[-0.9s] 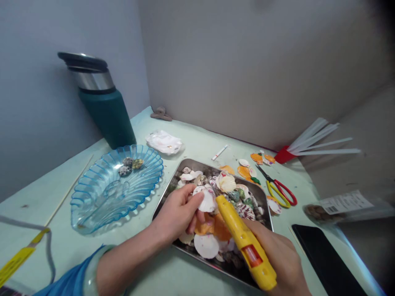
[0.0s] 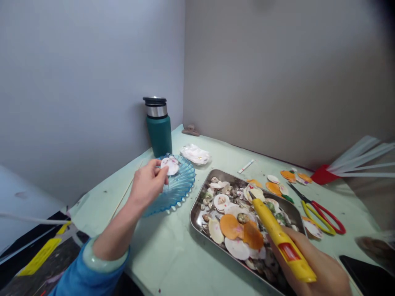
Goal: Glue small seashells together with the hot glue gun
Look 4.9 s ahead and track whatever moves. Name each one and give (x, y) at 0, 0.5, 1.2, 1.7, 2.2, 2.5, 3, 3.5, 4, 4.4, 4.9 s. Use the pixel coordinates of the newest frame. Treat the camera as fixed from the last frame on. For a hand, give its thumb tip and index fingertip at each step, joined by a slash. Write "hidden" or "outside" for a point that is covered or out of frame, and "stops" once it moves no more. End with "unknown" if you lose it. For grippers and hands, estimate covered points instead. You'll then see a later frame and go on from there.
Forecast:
yellow hot glue gun: (281, 238) (277, 238) (287, 232) (287, 232) (288, 230) (288, 230) (285, 234) (275, 244) (274, 246) (273, 246) (270, 245)
left hand: (168, 168)/(168, 170) (161, 173)/(158, 171) (218, 191)/(209, 198) (225, 200)/(223, 198) (229, 199)/(230, 198) (233, 199)/(234, 200) (238, 199)/(236, 197) (239, 200)/(231, 196) (240, 202)/(233, 200) stops
right hand: (283, 250)/(278, 232) (285, 251)/(278, 233) (280, 240)/(277, 230) (284, 240)/(280, 229) (285, 240)/(282, 230) (287, 239)/(281, 230) (287, 243)/(279, 232) (275, 251)/(270, 236) (276, 254)/(269, 235) (272, 253)/(267, 235) (271, 252)/(267, 234)

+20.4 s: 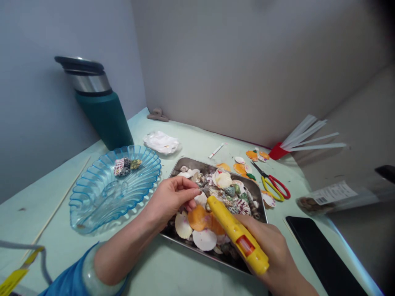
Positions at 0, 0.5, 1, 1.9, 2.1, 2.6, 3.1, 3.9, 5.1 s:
yellow hot glue gun: (236, 233) (236, 229) (236, 231) (239, 226) (239, 230) (239, 225) (239, 229) (243, 219) (233, 236)
right hand: (237, 241)/(231, 225) (237, 237)/(232, 221) (236, 241)/(230, 222) (239, 234)/(233, 222) (236, 237)/(231, 224) (239, 233)/(232, 221) (237, 236)/(232, 223) (244, 235)/(251, 217) (230, 189)/(216, 186)

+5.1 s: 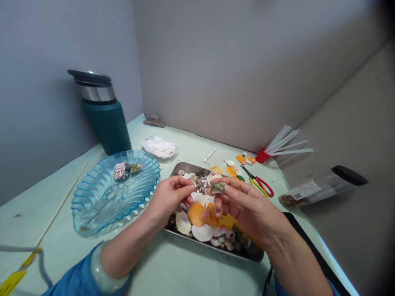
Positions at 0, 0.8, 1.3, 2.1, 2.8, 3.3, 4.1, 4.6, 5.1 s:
tiny brown and white shell: (197, 187) (198, 187) (199, 191) (197, 186) (198, 188) (195, 185) (200, 191) (201, 193) (203, 195)
small greenish snail shell: (218, 187) (213, 184) (205, 188) (206, 188) (205, 189) (205, 186) (206, 190) (209, 192) (211, 195)
left hand: (200, 187)/(193, 188) (201, 188)/(195, 190) (201, 191)/(196, 193) (198, 183)/(194, 187) (203, 194)/(202, 183) (200, 191)/(196, 184) (203, 197)/(203, 187) (206, 198)/(204, 188) (207, 201)/(207, 191)
right hand: (224, 186)/(213, 184) (214, 187)/(215, 182) (211, 194)/(209, 191) (210, 187)/(211, 188) (209, 188)/(202, 189) (212, 192)/(212, 184) (209, 195)/(206, 186) (211, 199)/(209, 180) (217, 199)/(208, 179)

